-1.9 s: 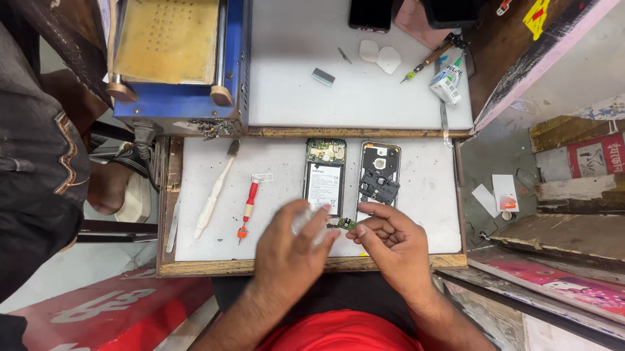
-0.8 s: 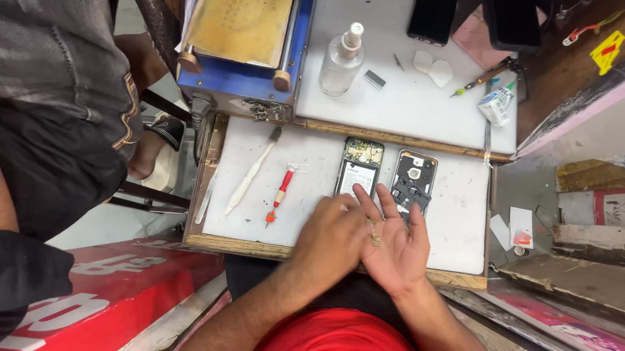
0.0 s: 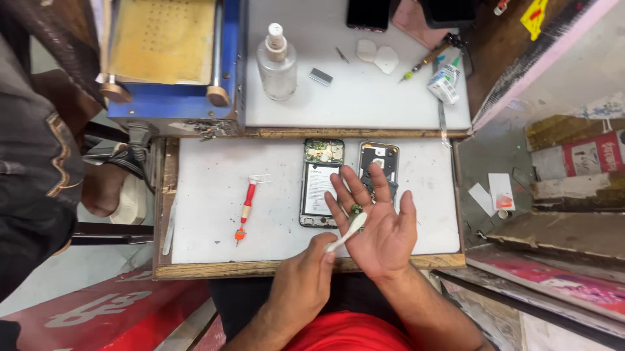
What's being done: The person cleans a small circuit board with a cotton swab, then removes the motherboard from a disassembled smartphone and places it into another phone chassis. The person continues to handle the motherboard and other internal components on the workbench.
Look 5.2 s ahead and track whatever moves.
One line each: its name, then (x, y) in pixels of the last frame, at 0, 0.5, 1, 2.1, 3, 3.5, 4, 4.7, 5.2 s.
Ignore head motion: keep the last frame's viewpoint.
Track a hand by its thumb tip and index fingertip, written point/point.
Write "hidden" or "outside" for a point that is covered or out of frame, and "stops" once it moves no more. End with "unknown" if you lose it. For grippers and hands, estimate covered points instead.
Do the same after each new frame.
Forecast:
small green circuit board: (356, 212) (364, 223) (366, 226) (362, 227) (346, 241) (348, 257) stops
white toothbrush: (335, 245) (332, 232) (331, 231) (339, 257) (305, 233) (299, 239) (298, 249) (297, 249) (301, 274)
left hand: (329, 251)/(329, 239) (330, 247)/(329, 230) (331, 247)/(330, 230) (334, 256)/(331, 244) (339, 251)/(330, 247) (342, 264)/(329, 263) (343, 265)/(330, 261) (342, 265)/(329, 259) (331, 264)/(329, 253)
right hand: (407, 191)/(372, 168) (363, 238)/(369, 178) (367, 243)/(365, 177) (368, 255)/(360, 181) (375, 228)/(353, 221) (373, 251)/(363, 250) (371, 254)/(365, 250) (366, 252)/(362, 248) (361, 250)/(358, 241)

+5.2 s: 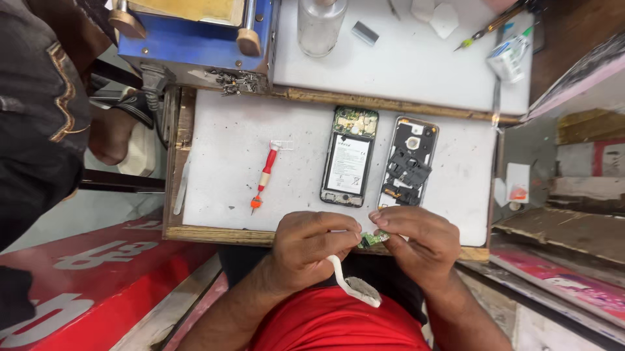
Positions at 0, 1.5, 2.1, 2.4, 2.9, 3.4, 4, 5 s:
small green circuit board: (373, 238) (394, 230) (395, 235) (394, 230) (398, 235) (395, 234) (397, 236) (402, 229)
white toothbrush: (337, 268) (346, 208) (354, 226) (353, 223) (353, 235) (366, 228) (361, 229) (361, 224)
left hand: (353, 244)/(354, 235) (347, 224)/(347, 217) (354, 231)/(351, 229) (353, 228)/(350, 230) (353, 237)/(346, 240) (367, 231)/(358, 235) (364, 233)/(356, 237) (365, 229)/(352, 230)
right hand: (384, 230)/(383, 221) (400, 223)/(389, 226) (402, 219)/(393, 222) (404, 217)/(395, 218) (406, 215)/(398, 214) (405, 219)/(397, 221) (407, 222)/(402, 224) (410, 212)/(398, 210)

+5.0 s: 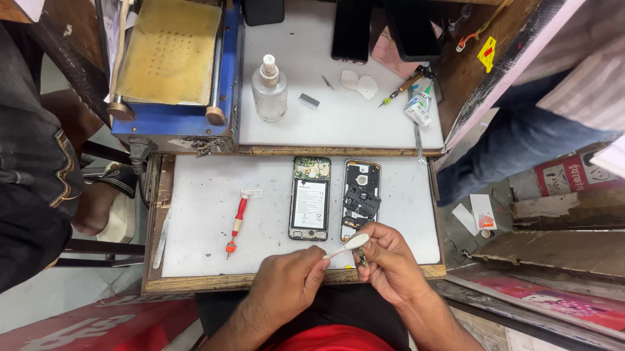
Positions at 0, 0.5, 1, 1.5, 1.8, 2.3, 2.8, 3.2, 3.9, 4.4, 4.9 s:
small green circuit board: (362, 257) (367, 252) (366, 255) (365, 251) (372, 240) (373, 247) (375, 233) (373, 246) (369, 240) (364, 241) (374, 214)
white toothbrush: (326, 256) (326, 247) (333, 252) (330, 245) (338, 264) (347, 240) (343, 256) (338, 244) (327, 254) (228, 222) (210, 220)
red screwdriver: (236, 225) (236, 225) (236, 225) (236, 225) (236, 225) (236, 225) (236, 225) (236, 225) (236, 225) (236, 225) (210, 198)
left hand: (328, 260)/(320, 264) (324, 256)/(323, 264) (331, 255)/(326, 254) (328, 254)/(321, 253) (329, 265)/(327, 272) (339, 251)/(342, 246) (337, 265)/(340, 260) (330, 250)/(333, 243) (319, 262)/(321, 250) (234, 233)/(222, 233) (217, 223)/(209, 216)
right hand: (366, 240)/(358, 241) (372, 237)/(364, 236) (371, 238)/(363, 240) (369, 235)/(363, 235) (378, 229)/(369, 228) (377, 233)/(367, 232) (380, 225)/(369, 224) (377, 230)/(367, 230) (376, 231)/(366, 228) (375, 232)/(363, 231) (380, 221)/(381, 209)

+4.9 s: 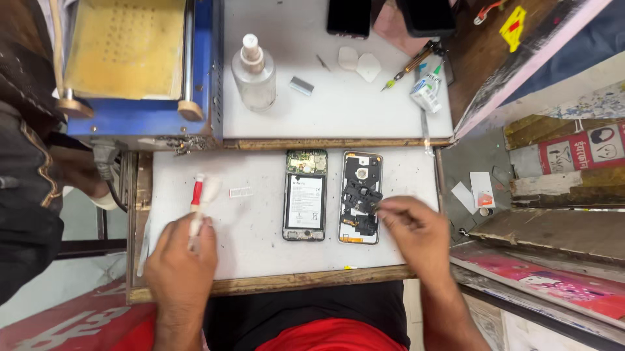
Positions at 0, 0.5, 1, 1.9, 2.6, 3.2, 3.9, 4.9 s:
small green circuit board: (376, 209) (372, 198) (363, 180) stops
white toothbrush: (196, 224) (243, 227) (216, 208) (218, 215) stops
red screwdriver: (196, 198) (195, 212) stops
opened smartphone with white battery: (305, 195) (305, 195) (305, 195) (302, 198) (282, 223) (296, 215) (296, 217) (283, 225)
left hand: (206, 223)/(197, 216) (249, 227)/(242, 220) (222, 229)/(208, 202) (289, 229)/(282, 212) (264, 271)/(265, 237) (290, 223)/(303, 214) (300, 225)/(297, 199) (193, 229)/(178, 217)
right hand: (382, 215)/(383, 203) (385, 204)/(387, 199) (388, 204)/(384, 196) (332, 244)/(321, 228) (358, 231)/(345, 213) (359, 233)/(341, 210) (361, 230)/(348, 210) (348, 325)/(337, 306)

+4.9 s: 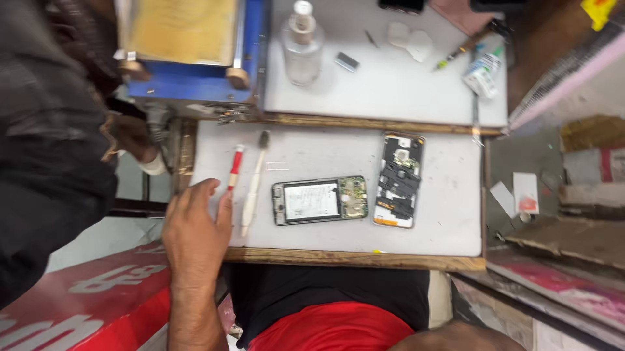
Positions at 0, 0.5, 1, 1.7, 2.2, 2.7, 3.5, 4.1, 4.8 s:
white toothbrush: (254, 184) (230, 189) (194, 170) (193, 178) (193, 178) (193, 178) (193, 178) (193, 178) (193, 172)
black phone back frame: (398, 180) (398, 180) (396, 175) stops
left hand: (227, 194)/(214, 181) (236, 202)/(222, 195) (212, 188)/(199, 178) (286, 190)/(283, 177) (333, 189)/(334, 180) (339, 187)/(334, 185) (340, 191)/(341, 181) (380, 204)/(392, 198) (197, 190)/(188, 179)
right hand: (375, 303)/(365, 283) (380, 256)/(370, 250) (383, 224)/(382, 194) (364, 237)/(357, 223) (361, 234)/(357, 220) (374, 233)/(367, 226) (370, 243)/(366, 236) (363, 261)/(362, 254) (355, 243)/(349, 233)

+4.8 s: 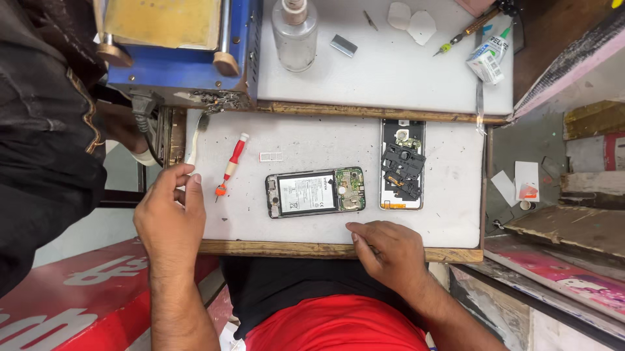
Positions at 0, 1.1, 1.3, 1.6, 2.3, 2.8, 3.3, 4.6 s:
white toothbrush: (190, 161) (172, 190) stops
opened smartphone with white battery: (315, 192) (315, 192) (315, 192) (315, 192) (315, 192) (315, 192) (315, 192) (336, 188)
left hand: (196, 180)/(186, 168) (224, 110)/(200, 105) (215, 105)/(201, 111) (227, 103)/(210, 109) (262, 175)/(254, 162) (261, 178)/(255, 166) (259, 180)/(254, 173) (339, 175)/(348, 161)
right hand: (357, 236)/(351, 226) (357, 233)/(351, 224) (358, 234)/(351, 224) (357, 234)/(351, 224) (368, 98)/(368, 85) (354, 57)/(364, 53) (237, 108)/(247, 101) (354, 237)/(350, 226)

